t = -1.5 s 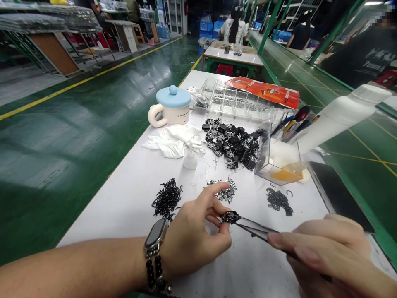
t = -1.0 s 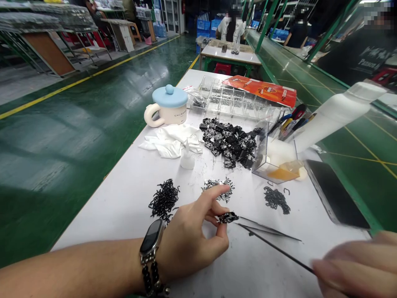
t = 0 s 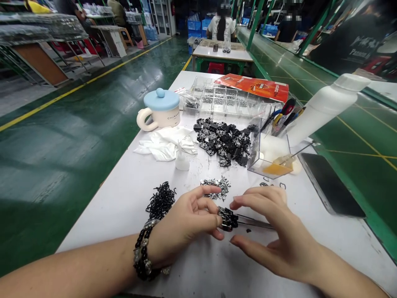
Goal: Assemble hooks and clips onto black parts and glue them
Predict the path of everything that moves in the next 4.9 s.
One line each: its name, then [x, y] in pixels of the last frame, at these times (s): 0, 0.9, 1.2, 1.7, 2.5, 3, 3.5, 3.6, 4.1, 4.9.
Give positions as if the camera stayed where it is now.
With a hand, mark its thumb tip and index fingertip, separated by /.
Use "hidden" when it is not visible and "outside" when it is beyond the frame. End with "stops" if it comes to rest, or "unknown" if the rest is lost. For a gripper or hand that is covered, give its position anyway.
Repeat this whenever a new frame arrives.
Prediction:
black plastic part with metal clips: [227, 219] [232, 223] [231, 226] [233, 224] [238, 242] [247, 274] [248, 288] [248, 287] [246, 282] [248, 295]
left hand: [226, 220]/[222, 193] [233, 222]/[227, 196] [231, 223]/[226, 200] [233, 223]/[229, 203] [238, 248]/[229, 221] [245, 297]/[243, 255] outside/[244, 268] outside/[244, 269] outside/[241, 261] outside/[244, 281]
right hand: [240, 228]/[235, 203] [241, 228]/[240, 209] [238, 231]/[238, 212] [242, 230]/[241, 211] [254, 212]/[249, 193] [231, 176]/[232, 175] [227, 169]/[233, 167] [225, 165]/[231, 163] [218, 159]/[226, 156] [189, 197]/[186, 197]

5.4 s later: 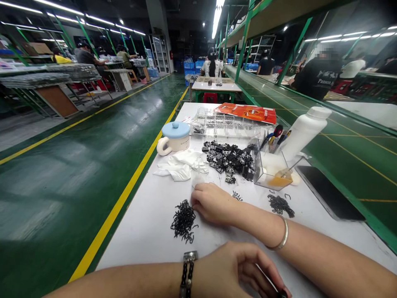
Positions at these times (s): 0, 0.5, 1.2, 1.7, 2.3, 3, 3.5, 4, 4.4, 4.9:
black plastic part with metal clips: [282, 294] [280, 290] [265, 249] [266, 251] [264, 248] [265, 250] [267, 253] [268, 257] [271, 266] [276, 284]
left hand: outside/[278, 289] outside/[274, 273] [266, 254]/[262, 233] [267, 257]/[261, 235] [265, 252]/[261, 235] [266, 254]/[262, 236] [268, 259]/[263, 240] [267, 264]/[263, 241] [270, 282]/[267, 250] outside/[272, 275]
right hand: [192, 206]/[195, 205] [204, 206]/[204, 210] [262, 234]/[268, 237] [270, 237]/[273, 237] [269, 234]/[271, 236] [275, 236]/[269, 238] [276, 237]/[269, 240] [279, 242]/[270, 242] [268, 255]/[262, 248] [277, 283]/[272, 278]

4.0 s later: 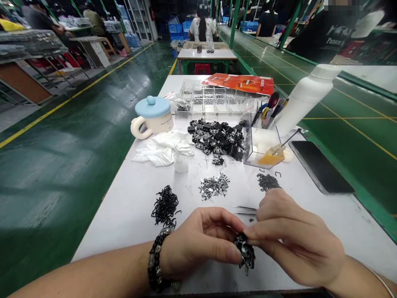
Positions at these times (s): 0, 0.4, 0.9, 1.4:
black plastic part with metal clips: [245, 252] [247, 261] [251, 279] [252, 278]
left hand: [243, 261]/[243, 230] [244, 282]/[245, 242] outside/[248, 269] outside/[243, 262]
right hand: [259, 232]/[248, 236] [246, 248]/[239, 242] [253, 277]/[248, 272] [254, 270]/[248, 270]

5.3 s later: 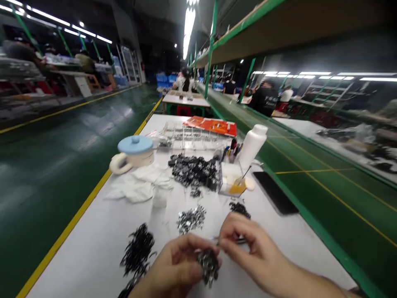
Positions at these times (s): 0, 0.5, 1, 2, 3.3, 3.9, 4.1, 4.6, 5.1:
black plastic part with metal clips: [208, 265] [209, 262] [209, 261] [208, 255] [205, 255] [212, 261] [218, 257] [216, 271] [210, 274]
left hand: [205, 264]/[207, 247] [207, 266]/[208, 249] [206, 264]/[209, 246] [207, 256]/[214, 242] [204, 254]/[212, 246] [208, 259]/[212, 242] [211, 279]/[211, 234] [200, 272]/[216, 265] [204, 280]/[214, 268]
right hand: [224, 242]/[227, 251] [230, 256]/[220, 261] [231, 257]/[222, 261] [224, 253]/[213, 252] [229, 257]/[213, 260] [218, 269]/[210, 246] [223, 265]/[216, 246] [219, 275]/[212, 260] [223, 272]/[215, 256]

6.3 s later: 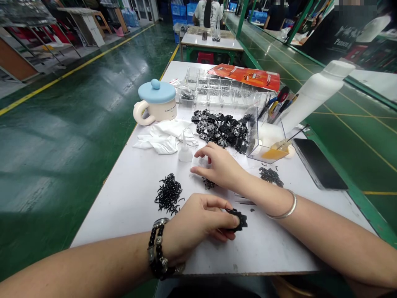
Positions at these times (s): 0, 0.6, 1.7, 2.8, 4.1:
small translucent glue bottle: [185, 152] [180, 152] [305, 201] [329, 240] [311, 164]
left hand: [246, 221]/[236, 215] [242, 220]/[238, 218] [246, 221]/[235, 213] [239, 215]/[236, 213] [240, 217]/[236, 222]
right hand: [193, 170]/[196, 159] [176, 160]/[182, 156] [296, 200]/[293, 198] [324, 244]/[307, 253] [288, 159]/[300, 158]

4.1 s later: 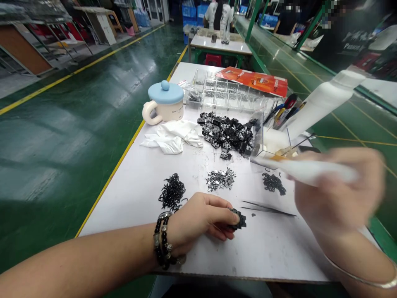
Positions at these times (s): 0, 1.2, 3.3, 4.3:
black plastic part with metal clips: [237, 219] [234, 219] [237, 216] [240, 211]
thin applicator stick: [296, 146] [369, 131] hidden [289, 143]
small translucent glue bottle: [316, 172] [200, 152] stops
left hand: [242, 219]/[238, 224] [243, 217]/[236, 216] [243, 217]/[237, 217] [247, 214]/[245, 215]
right hand: [293, 166]/[305, 166] [395, 123]/outside unknown

